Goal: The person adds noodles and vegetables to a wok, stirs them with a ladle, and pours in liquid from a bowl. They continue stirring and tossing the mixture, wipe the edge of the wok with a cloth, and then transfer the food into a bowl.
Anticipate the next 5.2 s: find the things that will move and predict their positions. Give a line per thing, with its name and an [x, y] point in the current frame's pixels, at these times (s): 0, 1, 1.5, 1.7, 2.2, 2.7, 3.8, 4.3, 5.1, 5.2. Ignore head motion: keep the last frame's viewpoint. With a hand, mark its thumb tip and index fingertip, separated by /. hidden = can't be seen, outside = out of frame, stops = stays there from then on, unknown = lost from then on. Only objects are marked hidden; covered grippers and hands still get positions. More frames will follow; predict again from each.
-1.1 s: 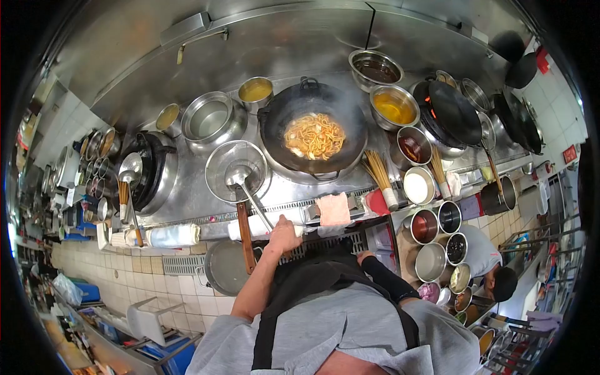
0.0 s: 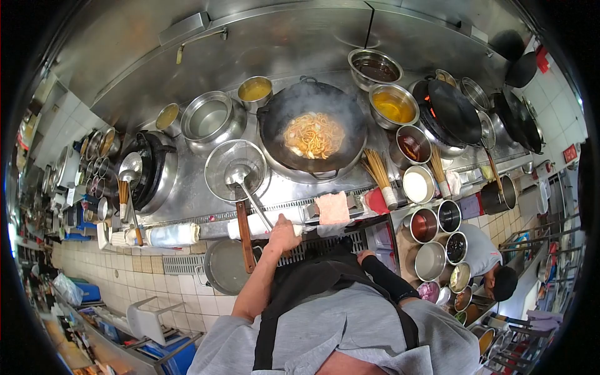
long steel ladle: [249, 193] [249, 193] [249, 193] [249, 193] [249, 193] [249, 193] [249, 193] [263, 174] [348, 154] [341, 146]
small white cloth: [296, 231] [296, 231] [296, 231] [296, 231] [296, 231] [296, 231] [267, 235] [266, 237] [317, 175] [316, 175]
right hand: [357, 257]/[357, 257] [357, 257]/[358, 257] [357, 257]/[358, 257] [357, 258]/[358, 257] [357, 257]/[358, 257] [357, 257]/[358, 258] [278, 252]/[281, 256] [283, 206]/[286, 209] [378, 189]/[378, 178] [360, 183]/[362, 172]

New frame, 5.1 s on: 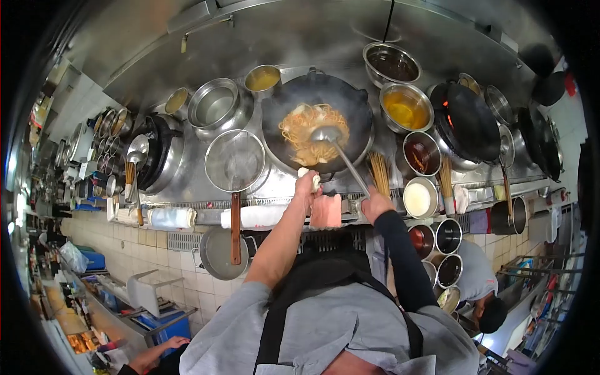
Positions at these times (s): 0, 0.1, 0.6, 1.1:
long steel ladle: [344, 159] [338, 149] [346, 180] [342, 169]
black wok with noodles: [316, 125] [317, 125] [315, 147] [314, 161]
small white cloth: [310, 177] [309, 177] [313, 197] [314, 226]
left hand: [316, 172]/[317, 175] [316, 173]/[317, 175] [319, 191]/[321, 192] [321, 223]/[322, 223]
right hand: [369, 202]/[372, 190] [352, 191]/[357, 180] [385, 239]/[382, 222] [367, 222]/[369, 205]

